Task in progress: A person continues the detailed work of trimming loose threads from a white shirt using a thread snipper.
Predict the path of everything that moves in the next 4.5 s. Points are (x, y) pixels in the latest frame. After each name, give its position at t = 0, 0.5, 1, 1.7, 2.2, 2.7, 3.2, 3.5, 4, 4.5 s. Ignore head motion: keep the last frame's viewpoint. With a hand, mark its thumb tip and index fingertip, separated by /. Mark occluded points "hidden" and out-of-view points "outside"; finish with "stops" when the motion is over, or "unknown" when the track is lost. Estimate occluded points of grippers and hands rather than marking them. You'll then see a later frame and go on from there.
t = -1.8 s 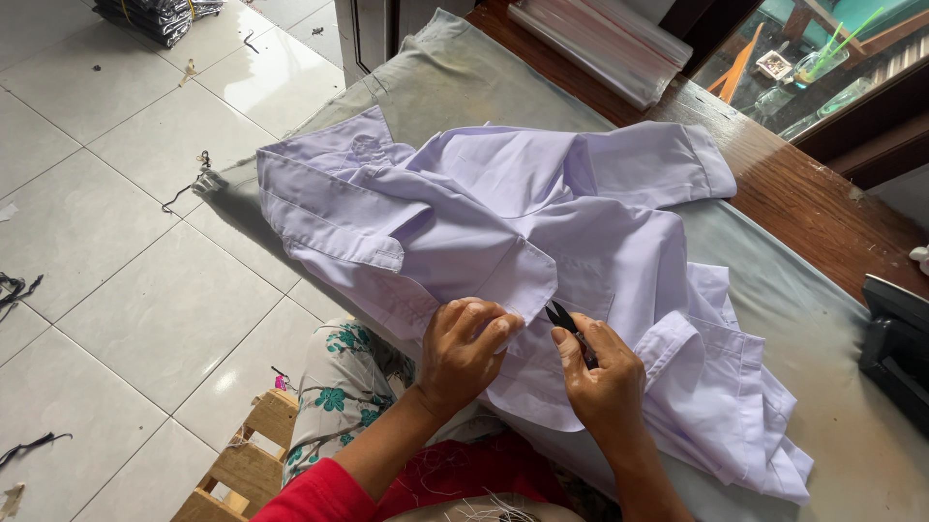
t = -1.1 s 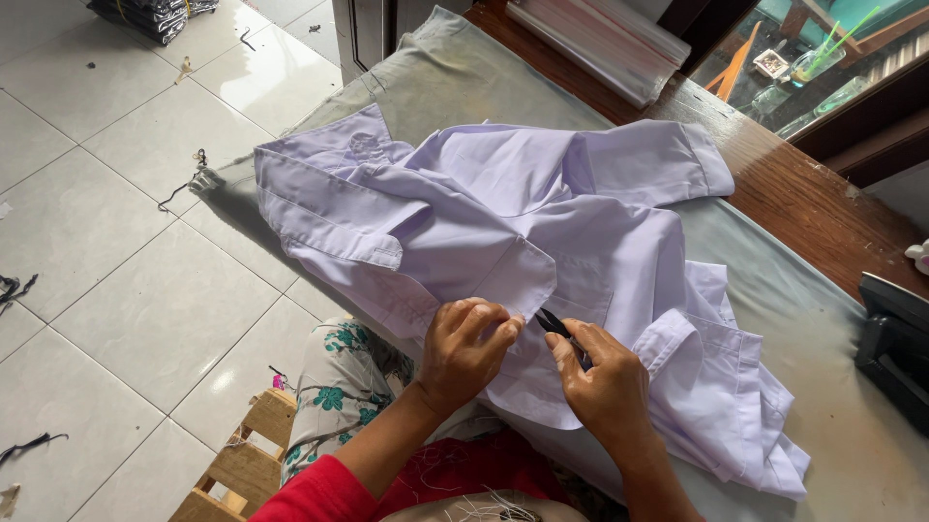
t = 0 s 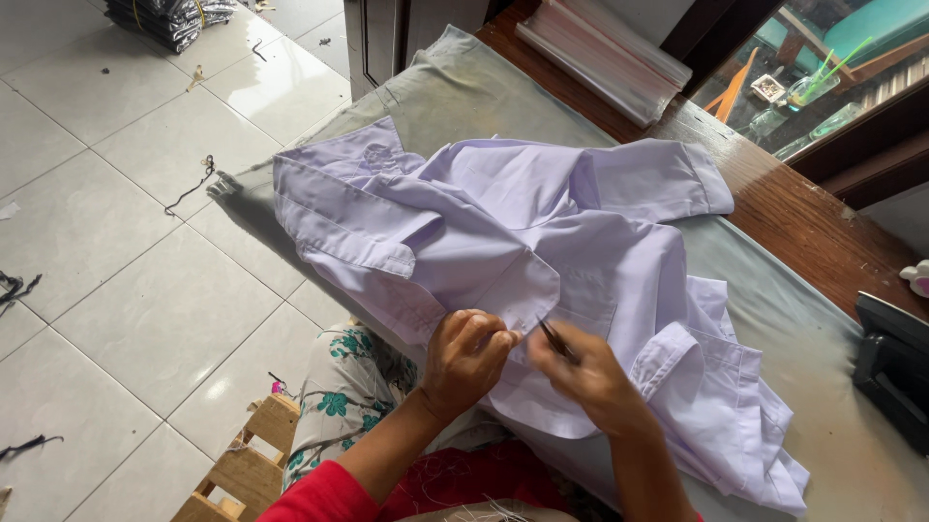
white long-sleeved shirt: (540, 286) (544, 290) (537, 287) (495, 293) (442, 280) (519, 323) (546, 335) (552, 335) (554, 334) (525, 317)
black thread snipper: (557, 341) (556, 266) (679, 322) (727, 260) (711, 202) (856, 492) (793, 440) (797, 447) (679, 225) (605, 172)
left hand: (517, 330)/(508, 344) (520, 333)/(507, 352) (436, 349)/(423, 370) (339, 303)/(286, 247) (118, 237)/(154, 215) (336, 240)/(331, 227) (421, 311)/(412, 303) (410, 305)/(395, 299) (412, 317)/(404, 286) (413, 309)/(409, 295)
right hand: (530, 350)/(531, 361) (530, 263)/(538, 253) (647, 323)/(637, 309) (701, 256)/(679, 262) (678, 199)/(686, 200) (806, 464)/(812, 491) (753, 422)/(764, 422) (761, 429)/(778, 427) (637, 234)/(631, 233) (570, 182)/(569, 189)

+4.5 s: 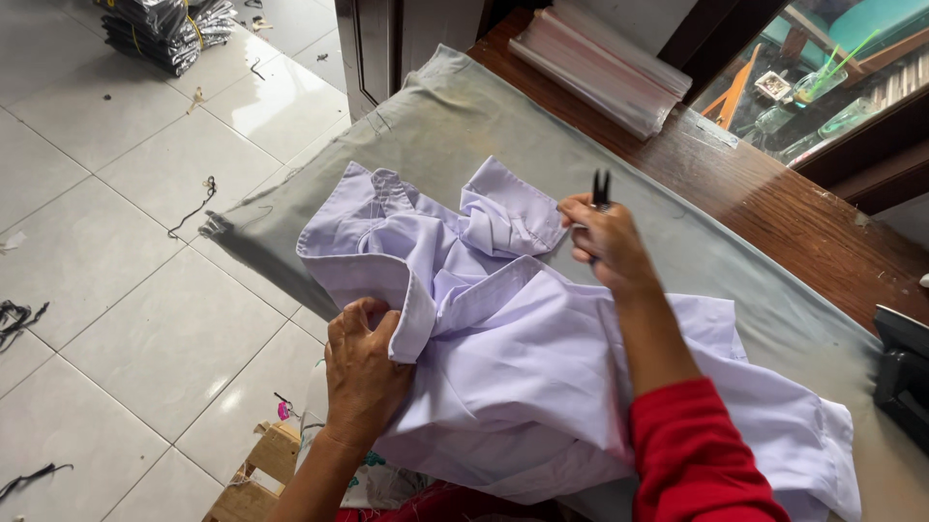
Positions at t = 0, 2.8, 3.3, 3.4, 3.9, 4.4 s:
white long-sleeved shirt: (523, 348) (412, 229) outside outside outside (601, 241)
black thread snipper: (601, 194) (639, 336) (555, 269) (584, 239) outside (805, 475)
left hand: (407, 344)/(402, 328) (321, 18)/(325, 65) unknown
right hand: (565, 205)/(564, 212) (604, 337)/(614, 299) (482, 246)/(524, 193) (499, 225)/(533, 191) (904, 92)/outside (778, 461)/(757, 453)

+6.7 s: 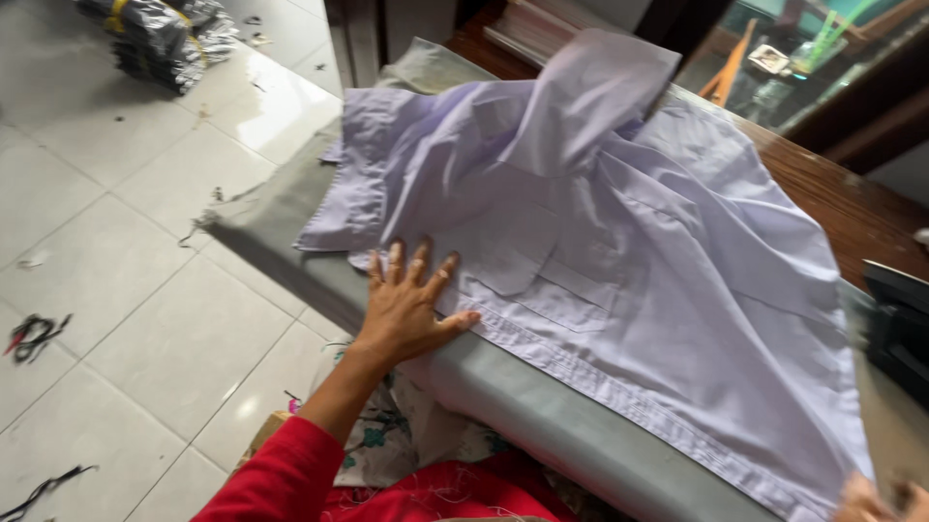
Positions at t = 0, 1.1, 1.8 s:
white long-sleeved shirt: (602, 254) (612, 248) (620, 234)
black thread snipper: (900, 497) (753, 312) (564, 220)
left hand: (478, 316)/(456, 254) (541, 212)/(536, 213) (479, 205)/(484, 210)
right hand: (893, 472)/(876, 498) (736, 308)/(725, 299) (553, 221)/(552, 205)

